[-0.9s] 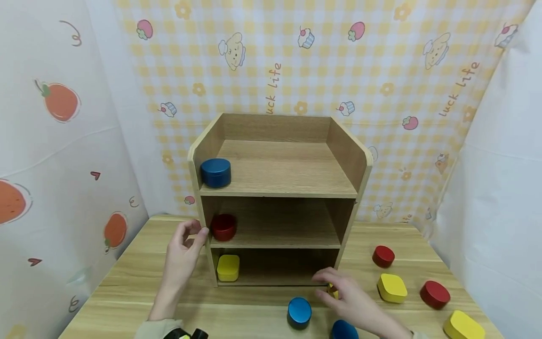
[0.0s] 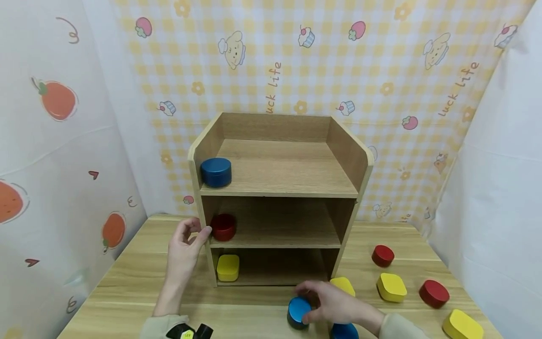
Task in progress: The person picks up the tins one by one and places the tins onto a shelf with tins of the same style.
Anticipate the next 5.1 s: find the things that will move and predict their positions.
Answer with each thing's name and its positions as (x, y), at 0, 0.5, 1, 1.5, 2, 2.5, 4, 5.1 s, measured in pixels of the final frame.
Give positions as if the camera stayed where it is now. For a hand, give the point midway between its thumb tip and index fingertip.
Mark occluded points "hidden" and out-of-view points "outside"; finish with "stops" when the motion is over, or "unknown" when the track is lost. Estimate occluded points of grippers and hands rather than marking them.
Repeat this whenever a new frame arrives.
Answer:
round blue tin: (299, 313) (299, 312) (300, 307) (298, 294) (297, 285) (295, 268) (257, 172) (258, 172)
right hand: (295, 308) (292, 317) (292, 312) (290, 300) (289, 290) (284, 273) (245, 171) (247, 168)

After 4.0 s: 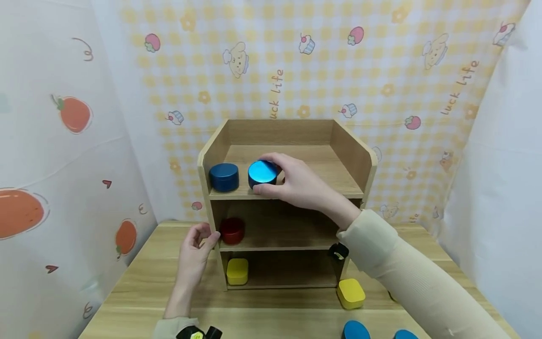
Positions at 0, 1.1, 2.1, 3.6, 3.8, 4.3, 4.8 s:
right hand: (251, 175) (253, 171) (253, 167) (307, 218) (315, 237) (325, 265) (331, 283)

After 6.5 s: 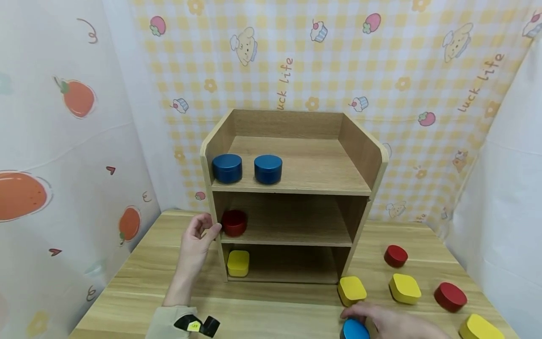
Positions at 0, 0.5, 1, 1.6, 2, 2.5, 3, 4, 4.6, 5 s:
round blue tin: (355, 331) (355, 332) (353, 324) (349, 294) (348, 279) (347, 253) (340, 215) (314, 171) stops
right hand: (350, 335) outside (349, 329) (346, 298) (344, 283) (340, 255) (334, 216) (305, 171) (302, 165) (299, 166)

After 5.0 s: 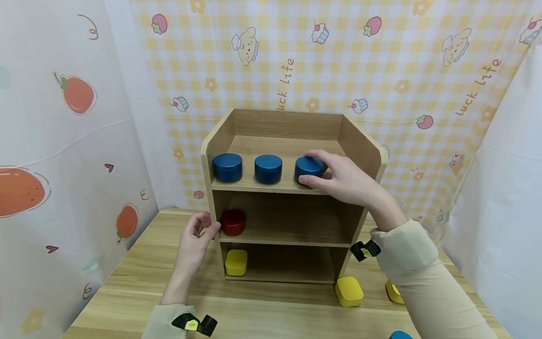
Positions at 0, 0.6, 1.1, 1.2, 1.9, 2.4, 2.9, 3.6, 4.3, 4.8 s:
right hand: (299, 166) (300, 166) (302, 162) (303, 161) (327, 192) (360, 244) (381, 301) outside unknown

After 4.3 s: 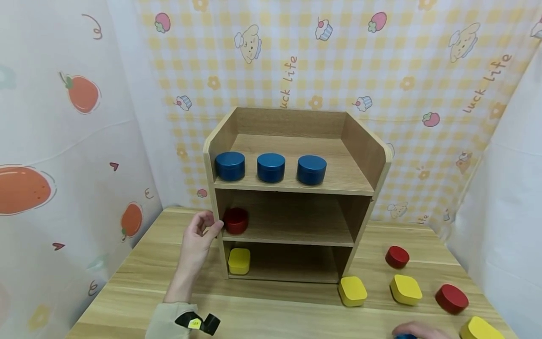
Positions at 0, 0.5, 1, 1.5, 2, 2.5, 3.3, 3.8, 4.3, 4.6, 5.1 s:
round blue tin: hidden hidden (411, 330) (420, 292) (412, 271) (390, 252) (369, 213) (360, 186) (355, 173) stops

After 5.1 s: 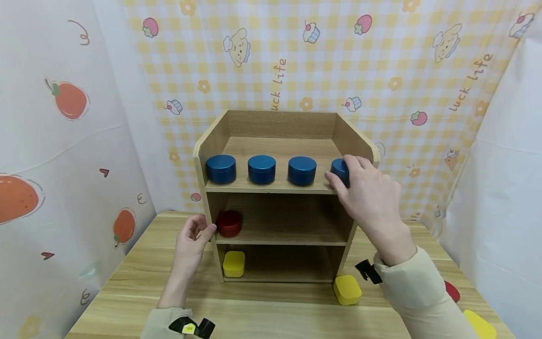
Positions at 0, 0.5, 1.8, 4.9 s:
right hand: (333, 167) (331, 164) (349, 264) outside

